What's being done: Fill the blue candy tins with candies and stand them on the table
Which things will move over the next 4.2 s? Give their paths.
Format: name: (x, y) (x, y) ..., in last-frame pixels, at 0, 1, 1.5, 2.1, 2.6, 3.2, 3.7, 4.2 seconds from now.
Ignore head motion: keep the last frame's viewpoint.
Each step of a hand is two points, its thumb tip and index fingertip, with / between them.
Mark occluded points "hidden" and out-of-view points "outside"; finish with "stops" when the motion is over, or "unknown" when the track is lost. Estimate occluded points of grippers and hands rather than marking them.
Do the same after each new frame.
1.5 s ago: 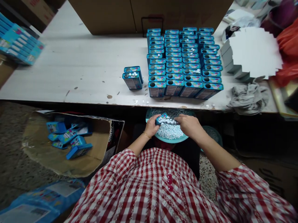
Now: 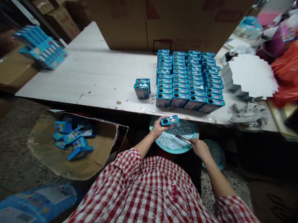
blue candy tin: (170, 122) (146, 88) (151, 66) stops
blue candy tin: (142, 90) (147, 80) (152, 57) (152, 55) stops
blue candy tin: (143, 82) (146, 75) (153, 54) (153, 52) stops
shallow cardboard box: (74, 144) (74, 144) (74, 144) (74, 144) (74, 144) (105, 135) (86, 140) (95, 145)
left hand: (171, 128)/(168, 118) (145, 93)/(147, 79) (150, 71)/(153, 57) (99, 85)/(88, 78) (77, 138)/(65, 139) (47, 162)/(46, 160) (24, 185)/(22, 184) (55, 166)/(41, 169)

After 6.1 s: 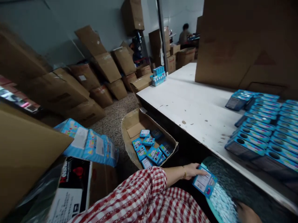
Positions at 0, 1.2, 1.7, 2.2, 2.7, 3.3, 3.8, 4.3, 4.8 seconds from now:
long metal scoop: hidden (250, 206) (245, 200) (243, 216) (227, 192) (243, 199) (230, 204) (224, 191) (241, 198)
blue candy tin: (205, 181) (218, 177) (226, 186) (217, 176) (208, 165) (227, 185) (207, 167) (205, 163) (225, 183)
left hand: (208, 175)/(204, 171) (218, 184)/(220, 175) (223, 191)/(230, 184) (216, 180)/(216, 170) (208, 168)/(206, 159) (222, 188)/(228, 182) (208, 170)/(206, 161) (205, 164)/(202, 156) (220, 186)/(226, 180)

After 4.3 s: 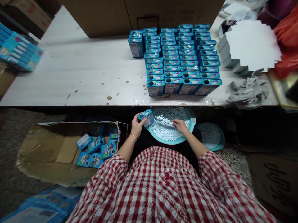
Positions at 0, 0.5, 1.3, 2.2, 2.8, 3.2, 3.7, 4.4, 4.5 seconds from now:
long metal scoop: (166, 121) (169, 119) (166, 124) (170, 119) (173, 126) (178, 126) (177, 124) (177, 130) (180, 127)
blue candy tin: (146, 118) (161, 119) (148, 118) (161, 119) (154, 121) (153, 120) (160, 121) (135, 86) (134, 83)
left hand: (146, 119)/(142, 114) (160, 123)/(161, 116) (149, 120)/(145, 114) (160, 124)/(160, 117) (154, 124)/(153, 118) (152, 125)/(152, 118) (159, 126)/(160, 118) (134, 87)/(129, 77) (110, 91)/(104, 85)
right hand: (174, 123)/(170, 122) (180, 120)/(176, 121) (171, 124)/(168, 123) (178, 120)/(176, 122) (183, 126)/(177, 125) (186, 125)/(182, 125) (187, 125)/(182, 124) (188, 130)/(182, 129) (190, 130)/(186, 128)

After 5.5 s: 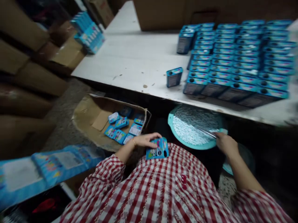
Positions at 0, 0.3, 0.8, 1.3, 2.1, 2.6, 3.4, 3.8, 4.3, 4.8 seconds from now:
long metal scoop: (207, 133) (206, 131) (190, 124) (203, 124) (208, 129) (187, 124) (202, 124) (199, 131) (188, 126) (202, 121)
blue candy tin: (157, 149) (167, 149) (168, 127) (189, 121) (184, 118) (176, 114) (189, 121) (177, 115) (176, 114) (182, 115)
left hand: (157, 144)/(162, 136) (167, 160)/(172, 140) (169, 129)/(171, 124) (187, 126)/(190, 117) (182, 124)/(184, 116) (178, 120)/(175, 111) (185, 125)/(190, 118) (179, 120)/(178, 113) (178, 119)/(175, 111) (181, 120)/(182, 112)
right hand: (220, 138)/(214, 135) (213, 135)/(209, 132) (198, 128)/(194, 126) (217, 128)/(209, 125) (224, 135)/(216, 132) (195, 128)/(191, 125) (214, 126)/(210, 128) (208, 134)/(202, 132) (192, 128)/(189, 125) (213, 128)/(207, 125)

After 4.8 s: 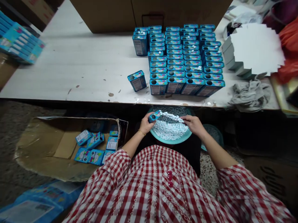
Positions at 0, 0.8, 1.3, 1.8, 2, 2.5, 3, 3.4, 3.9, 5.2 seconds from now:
long metal scoop: (173, 117) (177, 119) (166, 123) (171, 119) (170, 119) (171, 121) (168, 123) (173, 121) (169, 120) (184, 122)
blue candy tin: (155, 116) (159, 119) (151, 116) (157, 117) (160, 118) (161, 119) (153, 118) (155, 118) (160, 119) (141, 91)
left hand: (155, 121)/(154, 113) (158, 123)/(159, 115) (154, 121)/(150, 114) (157, 122)/(157, 114) (159, 123)/(161, 115) (158, 123)/(161, 115) (155, 123)/(152, 115) (155, 123)/(154, 115) (160, 124)/(160, 116) (143, 96)/(134, 86)
right hand: (182, 121)/(177, 119) (191, 121)/(185, 120) (170, 124)/(167, 123) (181, 121)/(176, 120) (181, 121)/(175, 121) (184, 121)/(179, 123) (176, 125)/(172, 125) (181, 123)/(177, 122) (179, 121)/(177, 123) (194, 126)/(190, 124)

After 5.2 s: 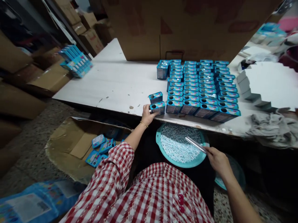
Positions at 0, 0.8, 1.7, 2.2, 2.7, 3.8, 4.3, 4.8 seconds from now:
long metal scoop: (196, 145) (190, 146) (187, 148) hidden hidden (185, 139) (183, 140) (177, 143)
blue candy tin: (158, 108) (161, 79) stops
blue candy tin: hidden hidden (108, 145) (132, 144) (154, 141) (167, 136) (174, 137) (163, 132)
left hand: (159, 113)/(153, 103) (159, 78)/(149, 65) (111, 151)/(110, 139) (126, 147)/(130, 140) (158, 145)/(157, 139) (168, 140)/(168, 132) (170, 142)/(173, 134) (165, 138)/(162, 131)
right hand: (207, 151)/(202, 148) (199, 152)/(195, 149) (193, 154)/(192, 151) unknown

